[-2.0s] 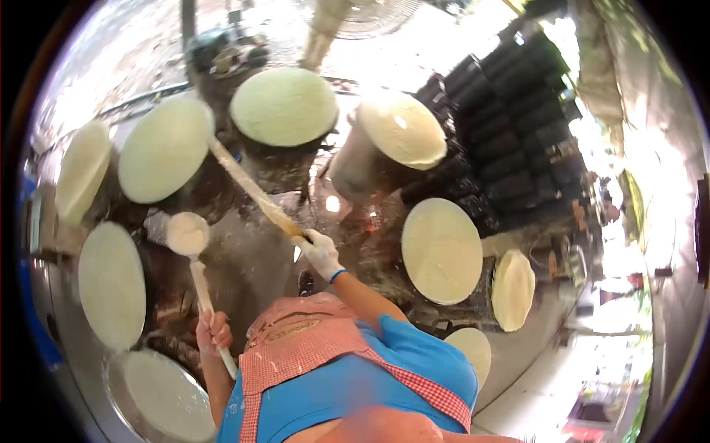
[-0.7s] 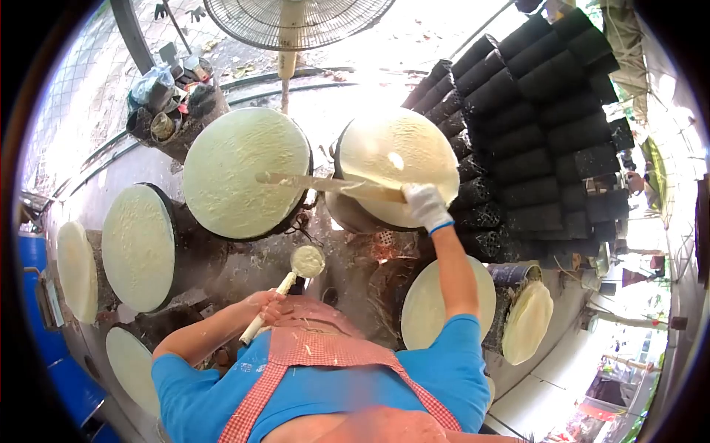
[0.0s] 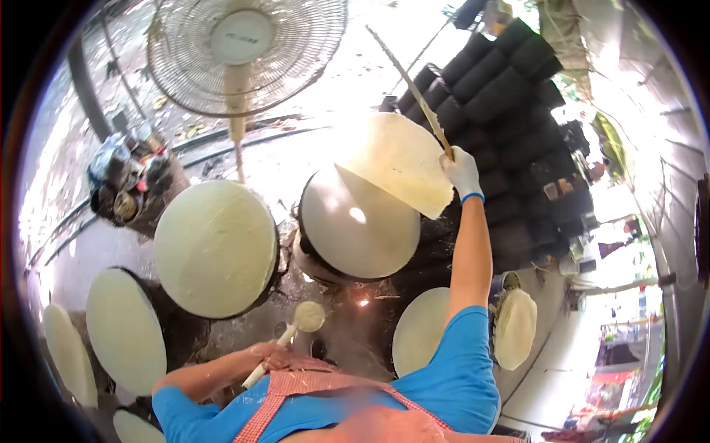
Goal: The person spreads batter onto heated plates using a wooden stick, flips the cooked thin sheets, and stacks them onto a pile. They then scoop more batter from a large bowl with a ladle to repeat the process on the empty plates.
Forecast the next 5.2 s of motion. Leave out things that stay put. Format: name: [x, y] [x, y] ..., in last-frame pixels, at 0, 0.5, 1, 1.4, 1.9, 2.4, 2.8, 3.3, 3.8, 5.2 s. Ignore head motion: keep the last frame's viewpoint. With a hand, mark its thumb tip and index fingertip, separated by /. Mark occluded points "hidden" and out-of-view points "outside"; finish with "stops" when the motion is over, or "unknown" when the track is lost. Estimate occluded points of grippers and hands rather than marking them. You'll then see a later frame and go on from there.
ladle with pale handle: [288, 334] [321, 340] [376, 372] [380, 384] [330, 427] outside outside outside hidden [378, 216]
long flat wooden stick: [414, 91] [598, 261] [550, 365] [539, 360] outside outside outside outside hidden [425, 266]
thin round pale cooked sheet: [394, 157] [530, 238] [520, 334] stops
left hand: [285, 347]/[276, 353] [302, 347]/[299, 356] [361, 384]/[372, 385] [369, 397]/[380, 392] [322, 434]/outside outside outside outside unknown
right hand: [444, 154]/[448, 155] [565, 280]/[563, 279] [525, 365]/[524, 367] [516, 370]/[512, 373] [408, 396]/[407, 376] outside outside outside unknown

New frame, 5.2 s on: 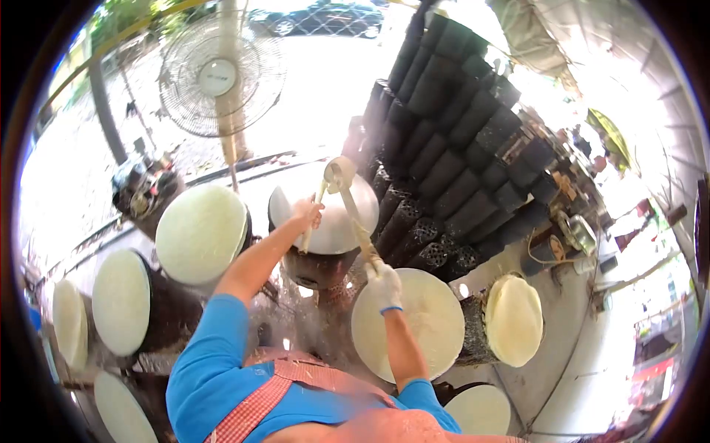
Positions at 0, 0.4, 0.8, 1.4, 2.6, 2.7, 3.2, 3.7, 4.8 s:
ladle with pale handle: [322, 193] [315, 173] [281, 181] [254, 209] [226, 244] [223, 245] [214, 254] [207, 265] [183, 280]
long flat wooden stick: [356, 221] [343, 205] [340, 191] [318, 193] [325, 195] [332, 176] [307, 186] [294, 207] [314, 247]
left hand: [319, 208]/[314, 195] [303, 191]/[311, 171] [265, 211]/[270, 188] [239, 236]/[244, 214] [227, 272]/[218, 252] [225, 275]/[216, 256] [219, 281]/[210, 263] [211, 292]/[203, 273] [174, 305]/[183, 291]
right hand: [373, 269]/[376, 257] [353, 238]/[355, 237] [339, 215]/[345, 217] [332, 226]/[333, 226] [355, 214]/[353, 212] [352, 199]/[351, 198] [343, 200]/[342, 201] [347, 214]/[346, 216] [310, 277]/[316, 281]

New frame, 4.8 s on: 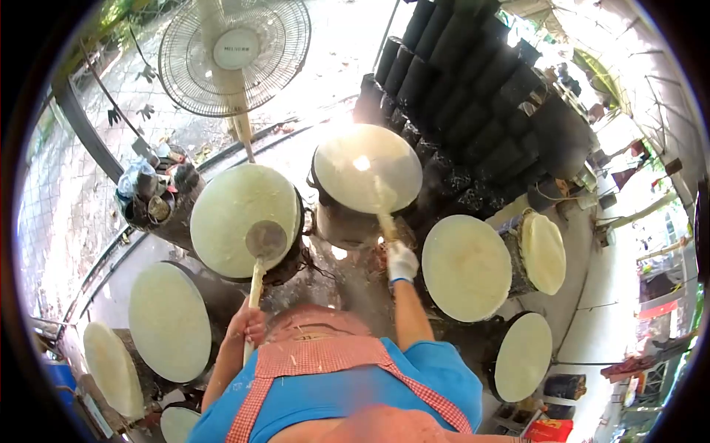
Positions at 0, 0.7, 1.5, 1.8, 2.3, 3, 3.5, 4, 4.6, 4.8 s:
ladle with pale handle: [257, 277] [288, 250] [268, 253] [275, 240] [321, 180] [322, 235] [372, 337] [397, 353] [344, 363] [332, 349]
long flat wooden stick: [383, 208] [400, 219] [376, 184] [419, 163] [407, 197] [364, 217] [512, 333] [468, 356] [435, 323] [440, 281]
thin round cooked sheet with browned center: [466, 268] [466, 268] [466, 268] [466, 268] [466, 268] [466, 268] [466, 268] [466, 268] [464, 265] [466, 253]
left hand: [256, 307]/[259, 288] [281, 270]/[276, 283] [263, 272]/[259, 282] [267, 258]/[262, 266] [325, 191]/[322, 193] [320, 239]/[311, 251] [363, 340]/[379, 339] [388, 358]/[406, 357] [338, 368]/[339, 379] [327, 357]/[333, 361]
right hand: [386, 238]/[389, 241] [399, 242]/[400, 244] [386, 218]/[383, 220] [418, 195]/[420, 196] [415, 225]/[419, 226] [384, 276]/[396, 265] [496, 367]/[495, 368] [479, 394]/[489, 387] [486, 311]/[485, 305] [496, 280]/[496, 275]

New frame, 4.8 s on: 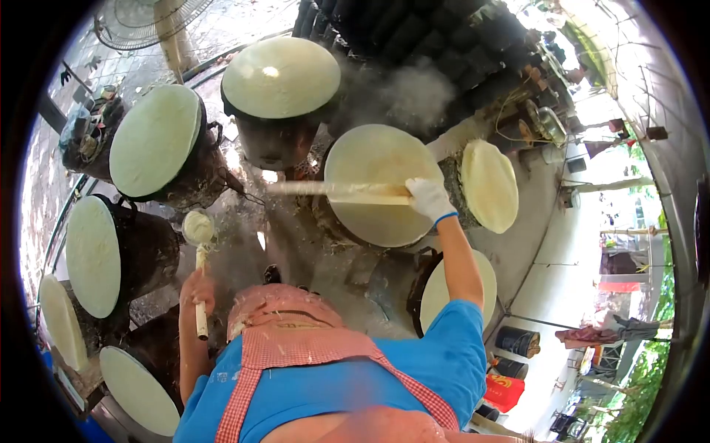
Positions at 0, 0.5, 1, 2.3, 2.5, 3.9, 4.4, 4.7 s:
ladle with pale handle: [201, 260] [236, 258] [286, 241] [203, 293] [199, 320] outside outside outside
long flat wooden stick: [338, 189] [466, 50] [531, 224] [362, 178] [286, 126] outside outside outside
thin round cooked sheet with browned center: [383, 165] [433, 114] [492, 186] stops
left hand: [198, 270]/[199, 274] [232, 269]/[233, 280] [279, 247]/[300, 239] [202, 301]/[200, 320] [204, 332]/[206, 348] outside outside outside
right hand: [411, 194]/[412, 189] [490, 109]/[490, 111] [516, 221]/[514, 220] [340, 232]/[342, 228] [294, 197]/[291, 193] outside outside outside

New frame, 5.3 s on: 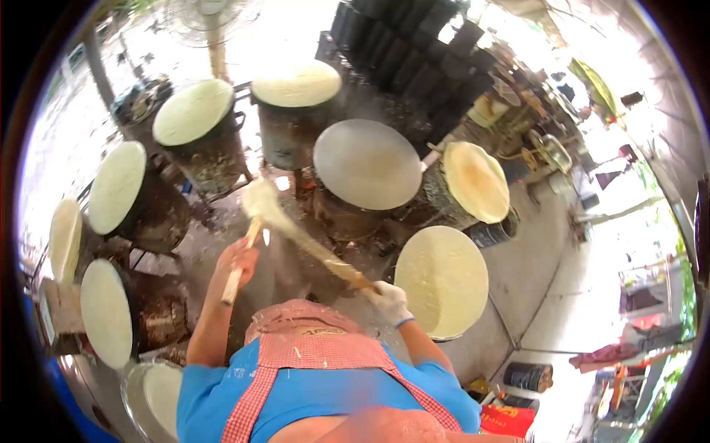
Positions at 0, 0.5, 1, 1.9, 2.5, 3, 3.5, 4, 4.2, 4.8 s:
ladle with pale handle: [252, 234] [374, 149] [371, 96] [294, 149] [262, 173] [250, 185] [240, 195] [231, 203] [222, 205] [209, 188]
long flat wooden stick: [316, 250] [397, 178] [405, 174] [401, 167] [377, 152] [369, 161] [383, 151] [386, 141] [359, 169] [324, 190]
left hand: [243, 239]/[253, 239] [370, 154]/[373, 148] [353, 119]/[364, 100] [277, 171]/[281, 152] [259, 193]/[255, 179] [254, 202]/[250, 195] [247, 211]/[238, 201] [236, 220]/[229, 210] [223, 222]/[218, 212] [198, 200]/[198, 201]
right hand: [365, 291]/[371, 290] [396, 220]/[401, 221] [392, 197]/[393, 197] [396, 186]/[394, 187] [391, 180]/[388, 183] [400, 189]/[398, 191] [404, 167]/[399, 164] [402, 158]/[399, 158] [406, 190]/[405, 191] [318, 225]/[324, 230]

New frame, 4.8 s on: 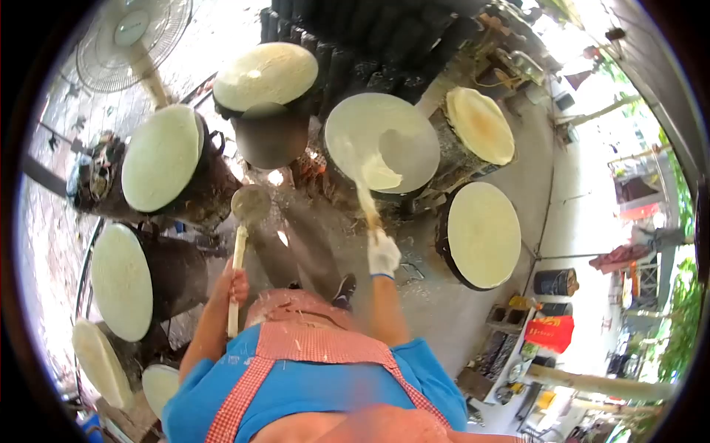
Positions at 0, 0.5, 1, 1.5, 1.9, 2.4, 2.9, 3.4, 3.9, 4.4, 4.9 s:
ladle with pale handle: [240, 246] [231, 264] [268, 253] [292, 237] [287, 242] [266, 236] [289, 184] [365, 161] [292, 196] [238, 303] [207, 337]
long flat wooden stick: [364, 194] [401, 187] [417, 173] [404, 189] [431, 144] [397, 171] [436, 164] [393, 185] [333, 171] [244, 135] [171, 93]
left hand: [236, 265]/[235, 266] [227, 292]/[227, 306] [259, 276]/[253, 289] [281, 253]/[279, 268] [280, 261]/[277, 277] [256, 252]/[258, 260] [284, 195]/[279, 203] [367, 169]/[361, 172] [290, 207]/[300, 201] [242, 304]/[246, 316] [215, 345]/[219, 351]
right hand: [373, 233]/[379, 233] [399, 226]/[402, 228] [414, 205]/[415, 209] [416, 217]/[417, 216] [429, 171]/[426, 174] [409, 206]/[408, 205] [438, 197]/[441, 199] [399, 223]/[403, 225] [367, 223]/[376, 212] [287, 171]/[294, 167] [193, 128]/[200, 127]

